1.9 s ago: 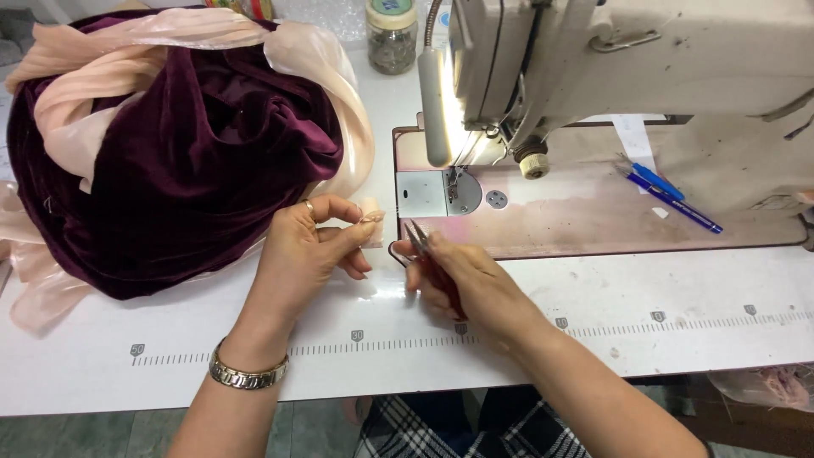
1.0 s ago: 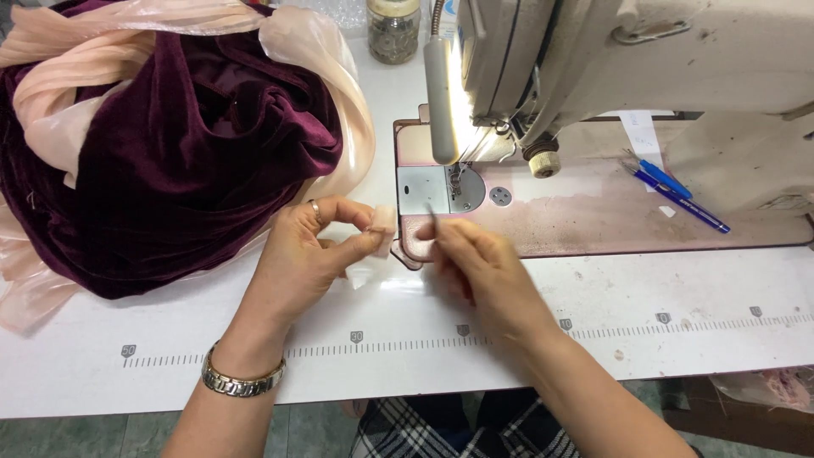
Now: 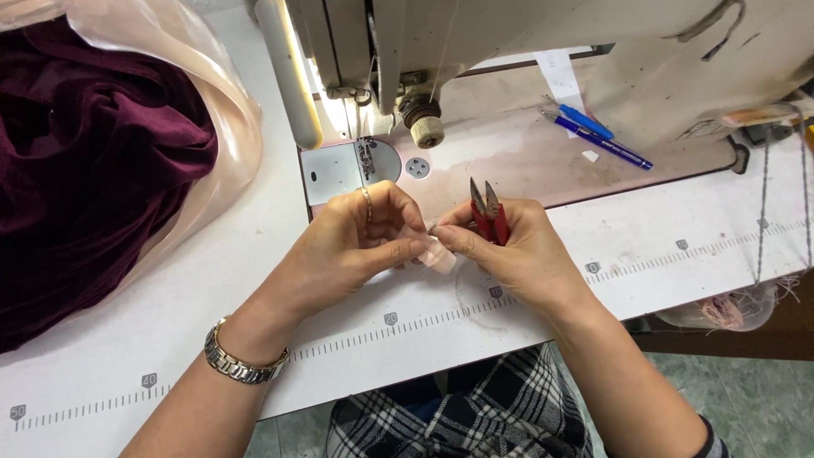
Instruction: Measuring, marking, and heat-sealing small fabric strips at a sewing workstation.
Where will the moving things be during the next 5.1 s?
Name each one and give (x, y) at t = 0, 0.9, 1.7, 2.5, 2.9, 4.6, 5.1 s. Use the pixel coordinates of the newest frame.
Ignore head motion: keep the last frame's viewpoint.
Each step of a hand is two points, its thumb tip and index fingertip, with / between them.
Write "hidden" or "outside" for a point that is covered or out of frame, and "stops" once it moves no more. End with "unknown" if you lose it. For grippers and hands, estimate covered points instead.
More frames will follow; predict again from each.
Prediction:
small pink fabric strip: (431, 252) (421, 242) (415, 243) (416, 248) (420, 253) hidden (404, 232)
red thread snips: (488, 215) (456, 241) (470, 236) (441, 237) (488, 222) (593, 199) (593, 199)
left hand: (431, 254)/(430, 234) (410, 238)/(428, 219) (411, 239)/(431, 218) (415, 240)/(438, 223) (418, 246)/(450, 220) unknown
right hand: (439, 225)/(441, 221) (461, 244)/(446, 249) (470, 236)/(455, 238) (438, 240)/(430, 259) (436, 242)/(434, 220) outside outside

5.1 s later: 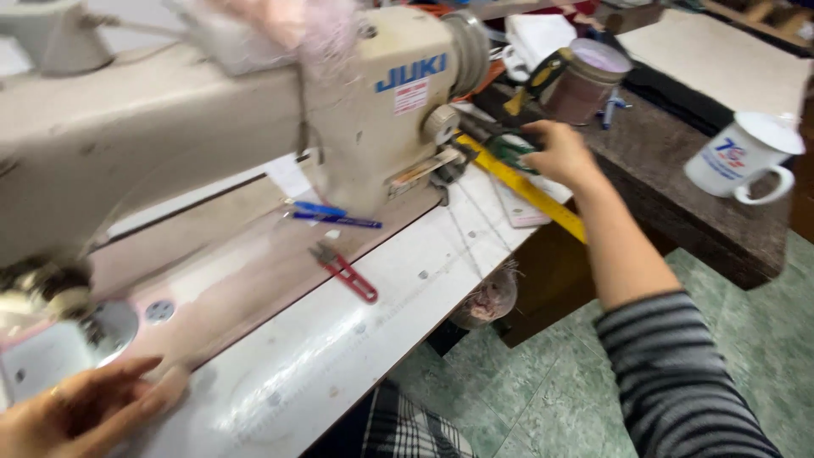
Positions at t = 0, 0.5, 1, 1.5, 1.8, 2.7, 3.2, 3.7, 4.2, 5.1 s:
small pink fabric strip: (170, 385) (115, 410) (50, 413) (27, 411) (37, 415) (60, 428) (67, 436) (78, 436) (74, 438) (81, 414)
large green-handled scissors: (506, 146) (583, 264) (416, 335) (410, 337) (406, 356) (404, 349) (389, 357) (403, 351) (400, 346) (274, 266)
left hand: (158, 397)/(154, 360) (139, 392)/(135, 387) (94, 398)/(80, 382) (77, 390)/(59, 379) (94, 401)/(65, 390) (105, 400)/(66, 399) (114, 399)/(69, 399) (120, 400)/(75, 400) (117, 398)/(70, 400) (117, 392)/(101, 377)
right hand: (530, 163)/(524, 130) (540, 309)/(519, 282) (385, 377)/(385, 374) (388, 359)/(387, 396) (380, 366)/(380, 418) (369, 396)/(367, 394) (345, 412)/(353, 401) (372, 396)/(371, 345) (366, 389)/(382, 384) (244, 312)/(230, 268)

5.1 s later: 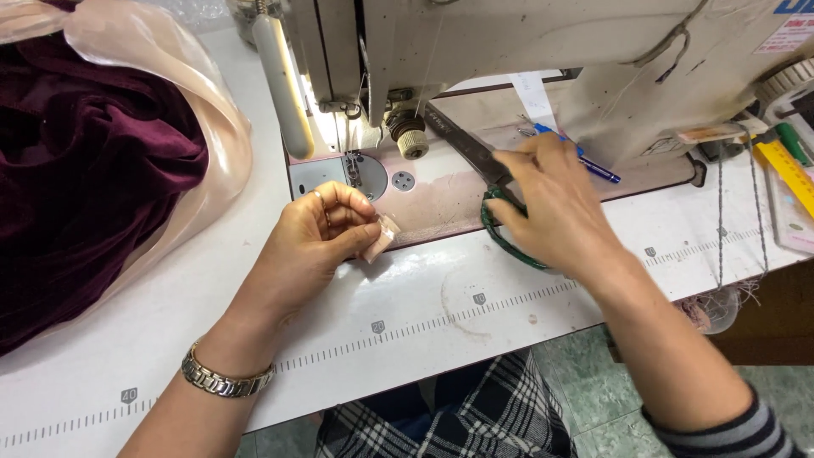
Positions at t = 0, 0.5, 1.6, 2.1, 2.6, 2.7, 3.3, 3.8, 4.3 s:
small pink fabric strip: (380, 238) (390, 252) (405, 297) stops
left hand: (384, 233)/(375, 215) (387, 248)/(385, 222) (393, 294)/(389, 273) unknown
right hand: (486, 212)/(489, 166) (456, 217)/(449, 219) (769, 317)/(764, 307) (747, 313)/(752, 306) (395, 339)/(371, 328) (287, 380)/(279, 372) outside/(76, 455) outside outside

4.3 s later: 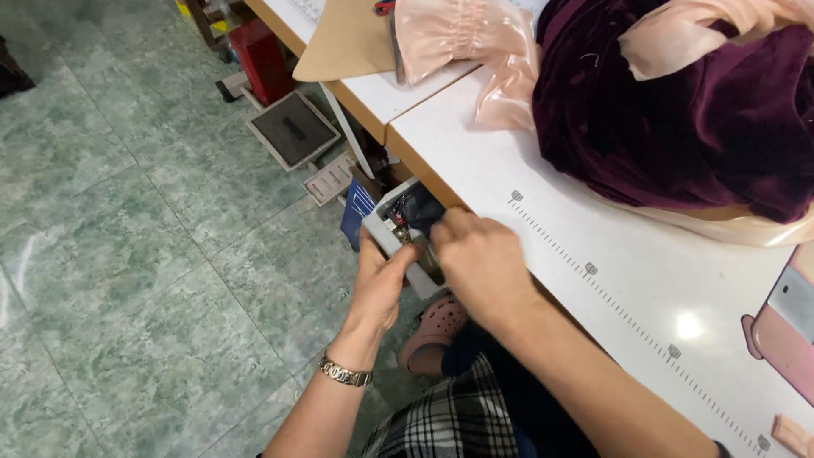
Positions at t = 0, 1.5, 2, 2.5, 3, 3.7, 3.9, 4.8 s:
small pink fabric strip: (794, 434) (794, 434) (794, 434) (794, 434) (794, 434) outside outside outside
red lighter: hidden hidden (418, 317) outside outside outside outside outside
left hand: (423, 242)/(378, 214) (388, 220)/(389, 208) (419, 321)/(415, 307) (439, 226)/(404, 197) (803, 426)/(794, 397) outside outside outside
right hand: (450, 235)/(449, 240) (466, 245)/(446, 225) (433, 332)/(420, 266) outside/(797, 400) outside outside outside outside

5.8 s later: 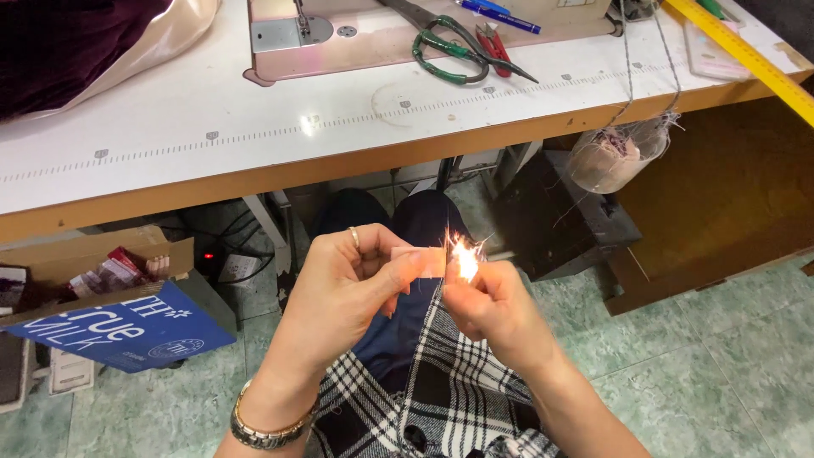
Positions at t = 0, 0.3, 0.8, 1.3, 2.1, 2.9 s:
small pink fabric strip: (421, 262) (417, 265) (417, 273) (416, 277) (414, 275) (415, 283)
red lighter: (468, 280) (459, 289) (464, 277) (464, 298) (460, 312) (461, 301)
left hand: (427, 255)/(419, 274) (419, 255)/(408, 280) (420, 264)/(408, 285) (421, 270)/(406, 290) (414, 270)/(420, 282) (414, 276)/(423, 293)
right hand: (446, 286)/(474, 319) (433, 296)/(471, 316) (439, 287)/(477, 307) (438, 311)/(485, 317) (442, 327)/(484, 332) (438, 318)/(482, 322)

